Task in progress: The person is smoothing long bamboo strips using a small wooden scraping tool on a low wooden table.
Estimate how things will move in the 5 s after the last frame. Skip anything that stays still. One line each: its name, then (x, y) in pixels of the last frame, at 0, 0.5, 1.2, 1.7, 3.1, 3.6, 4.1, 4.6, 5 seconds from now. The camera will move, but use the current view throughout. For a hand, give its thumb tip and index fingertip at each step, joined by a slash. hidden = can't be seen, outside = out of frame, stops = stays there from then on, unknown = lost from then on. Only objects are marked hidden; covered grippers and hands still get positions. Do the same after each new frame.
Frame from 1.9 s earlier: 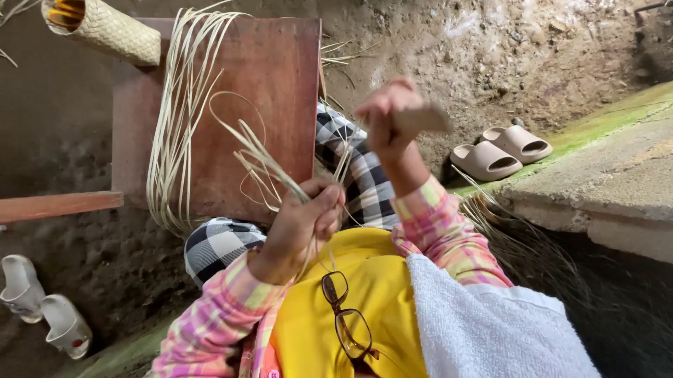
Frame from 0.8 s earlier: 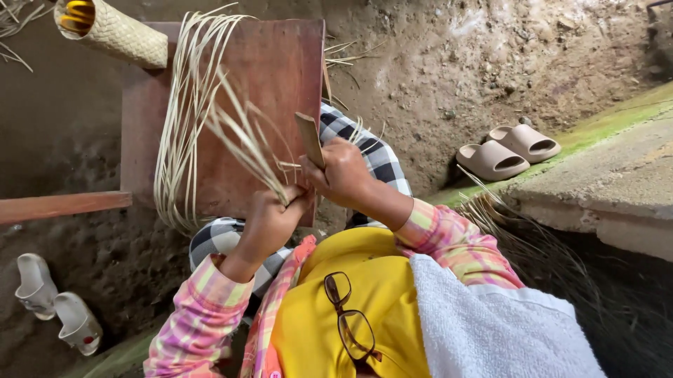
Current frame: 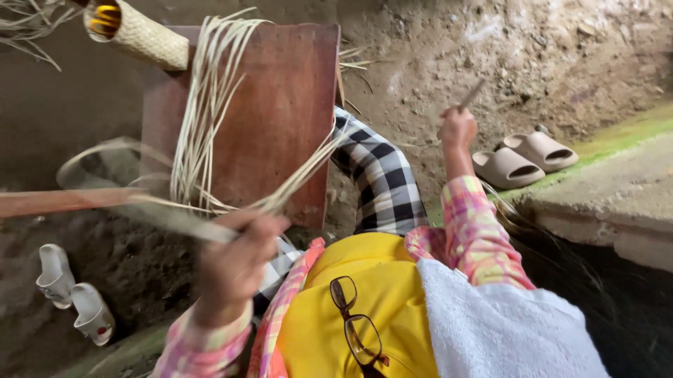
flat wooden scraping tool: (470, 98) (440, 191) (461, 104) hidden (458, 141) (457, 141) (422, 173) (439, 112) (332, 125)
small bunch of long bamboo strips: (247, 215) (326, 174) (277, 292) (278, 206) (239, 244) (327, 168) (363, 137) (362, 152) (391, 126)
left hand: (260, 236)/(259, 222) (366, 176)/(370, 184) (197, 368)/(212, 355) (320, 289)/(311, 296) (268, 248)/(279, 238) (376, 44)/(366, 40) (312, 156)/(323, 151) (316, 152)/(329, 142) (317, 165)/(323, 159)
right hand: (453, 107)/(442, 112) (398, 175)/(367, 172) (447, 110)/(441, 122) (482, 149)/(471, 160) (448, 157)/(445, 168) (438, 154)/(429, 167) (414, 187)/(414, 200) (413, 118)/(396, 128) (326, 150)/(338, 174)

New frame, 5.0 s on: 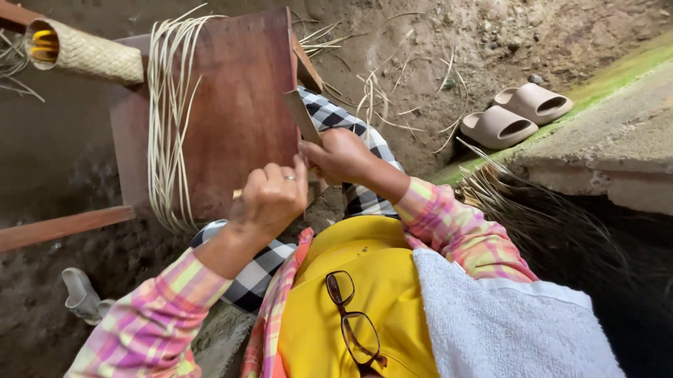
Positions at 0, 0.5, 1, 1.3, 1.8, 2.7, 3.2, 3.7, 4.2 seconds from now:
flat wooden scraping tool: (304, 119) (412, 61) (373, 83) (287, 118) (454, 42) (310, 112) (440, 40) (273, 144) (375, 28)
small bunch of long bamboo strips: (363, 110) (310, 167) (318, 142) (359, 103) (323, 160) (294, 162) (329, 159) (339, 121) (252, 201)
left hand: (289, 166)/(295, 158) (180, 244)/(197, 209) (271, 176)/(269, 182) (278, 183)/(269, 188) (217, 233)/(224, 241) (286, 192)/(296, 198) (265, 229)/(265, 228) (288, 218)/(287, 221) (117, 335)/(131, 353)
right hand: (301, 146)/(319, 169) (406, 81)/(407, 83) (358, 109)/(341, 110) (288, 140)/(299, 146) (440, 53)/(443, 64) (298, 117)/(307, 126) (416, 59)/(409, 68) (281, 161)/(290, 165) (364, 46)/(368, 65)

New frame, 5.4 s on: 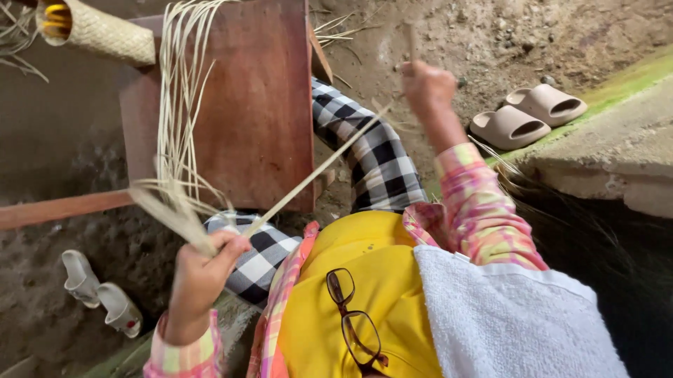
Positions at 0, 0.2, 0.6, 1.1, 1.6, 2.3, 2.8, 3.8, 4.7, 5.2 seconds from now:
flat wooden scraping tool: (411, 47) (462, 38) (397, 114) (483, 44) (345, 126) (368, 77) (340, 110) (328, 132) (384, 65) (293, 167)
small bunch of long bamboo strips: (268, 215) (266, 210) (267, 207) (295, 207) (334, 159) (315, 176) (330, 179) (277, 144) (186, 258) (285, 155)
left hand: (244, 242)/(252, 247) (262, 218)/(268, 222) (268, 211)/(280, 222) (298, 218)/(300, 224) (309, 198)/(318, 190) (249, 208)/(255, 208) (284, 196)/(293, 196) (279, 178)/(281, 200) (154, 290)/(143, 284) (313, 202)/(303, 207)
right hand: (407, 63)/(413, 75) (446, 58)/(443, 61) (375, 132)/(375, 137) (443, 56)/(433, 62) (348, 160)/(343, 165) (364, 108)/(376, 114) (331, 146)/(329, 153) (315, 150)/(303, 150) (374, 78)/(380, 100) (300, 175)/(312, 176)

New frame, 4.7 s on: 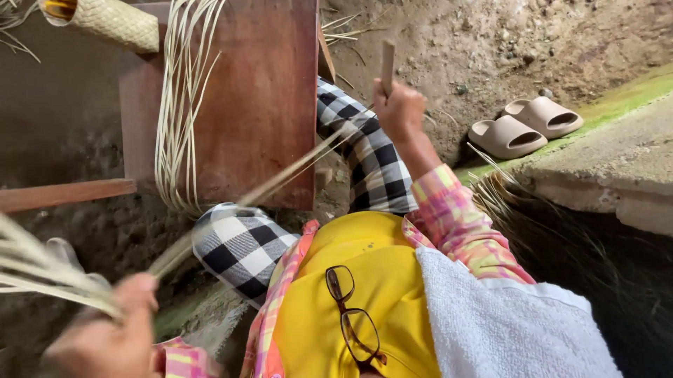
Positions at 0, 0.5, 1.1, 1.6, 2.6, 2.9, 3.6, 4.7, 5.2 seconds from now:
flat wooden scraping tool: (387, 69) (293, 164) (420, 69) (493, 101) (397, 135) (351, 151) (462, 139) (397, 59) hidden
small bunch of long bamboo strips: (179, 252) (285, 152) (268, 217) (324, 92) (277, 80) (333, 64) (278, 75) (347, 120) (281, 52)
left hand: (144, 283)/(133, 277) (310, 201)/(300, 206) (275, 269)/(267, 268) (284, 163)/(285, 170) (186, 169)/(202, 132) (303, 139)/(307, 139) (227, 160)/(227, 166) (279, 176)/(283, 181) (107, 257)/(107, 242)
right hand: (376, 81)/(381, 103) (300, 173)/(312, 175) (412, 77)/(416, 95) (479, 106)/(477, 121) (462, 82)/(451, 94) (366, 167)/(335, 156) (450, 154)/(466, 161) (386, 72)/(387, 64) outside

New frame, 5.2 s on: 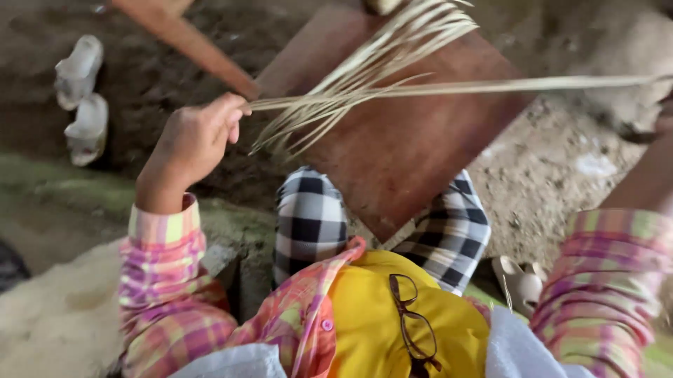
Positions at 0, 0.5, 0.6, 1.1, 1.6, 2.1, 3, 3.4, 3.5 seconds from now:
flat wooden scraping tool: hidden hidden hidden (470, 103) (469, 193) (478, 197) (488, 168) (493, 154) (479, 157)
small bunch of long bamboo strips: (452, 88) (325, 44) (353, 56) (377, 62) (365, 59) (365, 59) hidden hidden hidden
left hand: (233, 125)/(245, 114) (232, 167)/(237, 159) (243, 172)/(251, 166) (260, 161)/(261, 153) (274, 189)/(279, 178) (273, 177)/(271, 166) (317, 135)/(295, 90) (280, 122)/(271, 102) (268, 131)/(265, 117)

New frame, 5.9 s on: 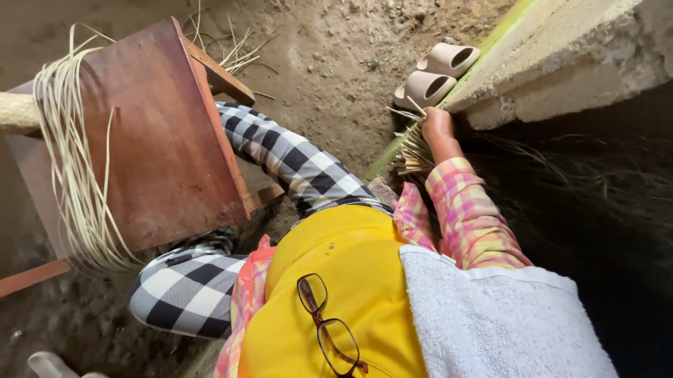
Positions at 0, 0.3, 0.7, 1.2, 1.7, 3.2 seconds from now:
flat wooden scraping tool: (416, 106) (428, 107) (432, 128) (449, 141) (461, 149) (415, 139)
right hand: (425, 118)/(423, 115) (436, 118)/(432, 113) (440, 138)/(438, 135) (468, 157)/(468, 154) (458, 154)/(467, 155) (416, 151)/(421, 142)

